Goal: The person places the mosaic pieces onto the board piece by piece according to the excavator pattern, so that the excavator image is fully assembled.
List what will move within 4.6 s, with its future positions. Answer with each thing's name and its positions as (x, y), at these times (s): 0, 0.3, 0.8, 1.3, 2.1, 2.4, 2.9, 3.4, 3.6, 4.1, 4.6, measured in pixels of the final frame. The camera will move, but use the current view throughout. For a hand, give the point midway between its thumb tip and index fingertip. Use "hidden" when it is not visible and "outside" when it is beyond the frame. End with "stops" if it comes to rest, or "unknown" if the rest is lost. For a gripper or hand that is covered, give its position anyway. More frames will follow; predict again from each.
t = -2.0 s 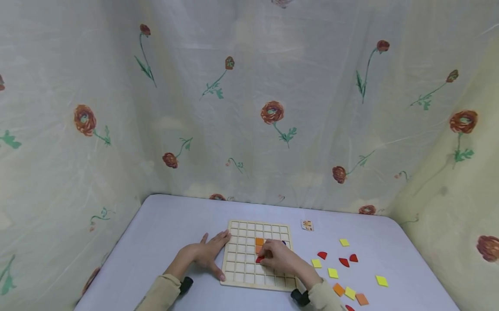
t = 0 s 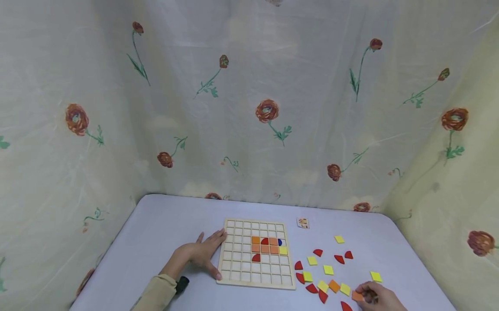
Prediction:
light orange square tile: (357, 296) (339, 285) (281, 268) (277, 260) (325, 258) stops
yellow square tile: (307, 276) (307, 276) (307, 276) (307, 276) (307, 276) (307, 276) (307, 276) (291, 268) (278, 265) (265, 258) (264, 258)
right hand: (353, 287) (336, 278) (283, 259) (279, 253) (327, 253) (313, 259) (305, 269) (290, 261) (279, 259) (268, 252) (268, 252)

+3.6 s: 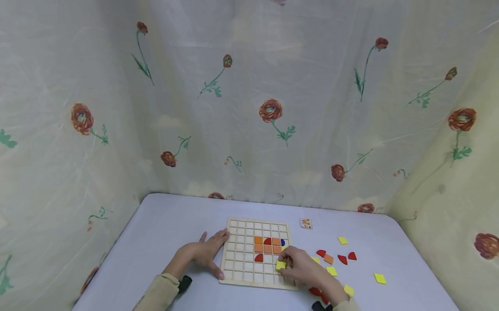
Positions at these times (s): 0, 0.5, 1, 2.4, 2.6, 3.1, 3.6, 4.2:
yellow square tile: (281, 265) (268, 258) stops
yellow square tile: (316, 260) (316, 260) (316, 260) (317, 261) (317, 262) (294, 261) (279, 258) (277, 258)
right hand: (281, 259) (270, 252) (271, 252) (316, 255) (317, 256) (294, 255) (280, 253) (279, 253)

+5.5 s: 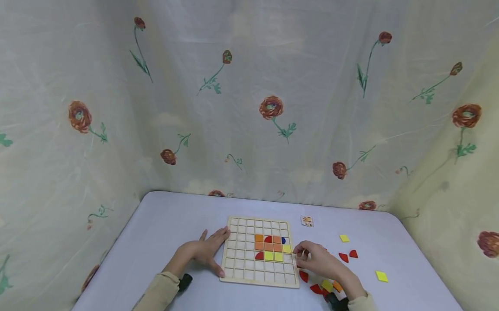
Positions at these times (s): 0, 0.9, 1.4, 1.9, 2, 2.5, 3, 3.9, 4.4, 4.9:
red quarter-circle tile: (300, 264) (307, 257) (307, 257) (307, 257) (307, 257) hidden hidden (307, 257) stops
red quarter-circle tile: (303, 276) (312, 268) (313, 265) (316, 265) (315, 265) (293, 259) (287, 257) stops
right hand: (296, 252) (311, 257) (314, 259) (314, 260) (314, 260) (294, 254) (287, 251) (308, 252) stops

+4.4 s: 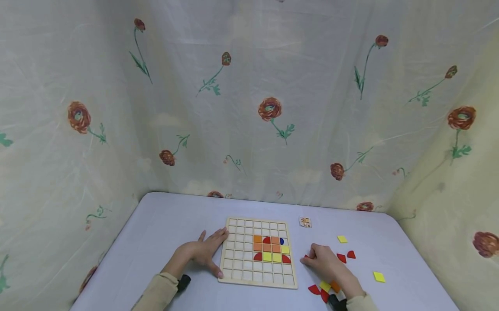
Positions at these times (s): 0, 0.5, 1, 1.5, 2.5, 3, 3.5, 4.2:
red quarter-circle tile: (306, 257) (307, 260) (307, 262) (303, 262) (288, 268) stops
right hand: (307, 254) (306, 256) (308, 257) (302, 257) (289, 262) (288, 261) (313, 258) (377, 271)

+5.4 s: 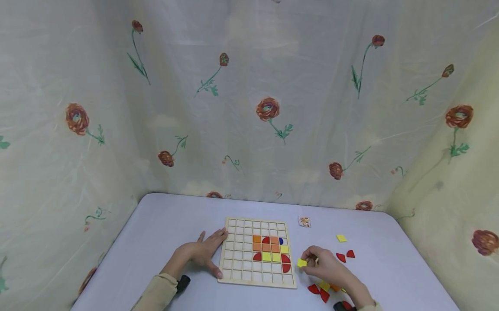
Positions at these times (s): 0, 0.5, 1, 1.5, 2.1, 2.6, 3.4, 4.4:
yellow square tile: (302, 263) (277, 266) stops
yellow square tile: (331, 268) (331, 268) (331, 268) (331, 268) (331, 268) (325, 265) (268, 268) (267, 266)
right hand: (302, 257) (279, 259) (279, 261) (307, 258) (328, 263) (323, 260) (271, 261) (283, 247)

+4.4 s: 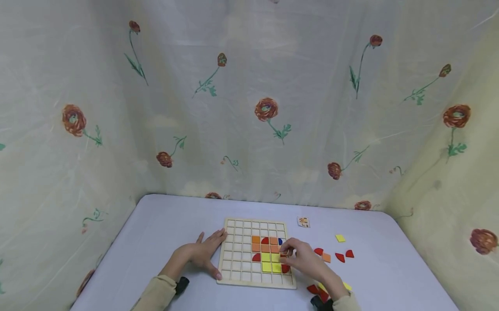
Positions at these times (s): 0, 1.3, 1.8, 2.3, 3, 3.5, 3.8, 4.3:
yellow square tile: (340, 238) (338, 240) (319, 243) (308, 254) (308, 256) (308, 256) (308, 256) hidden
red quarter-circle tile: (318, 251) (318, 251) (318, 251) (318, 251) (319, 251) (319, 253) (319, 253) (301, 251)
right hand: (282, 248) (338, 235) (320, 239) (309, 249) (317, 247) (321, 248) (320, 247) (303, 245)

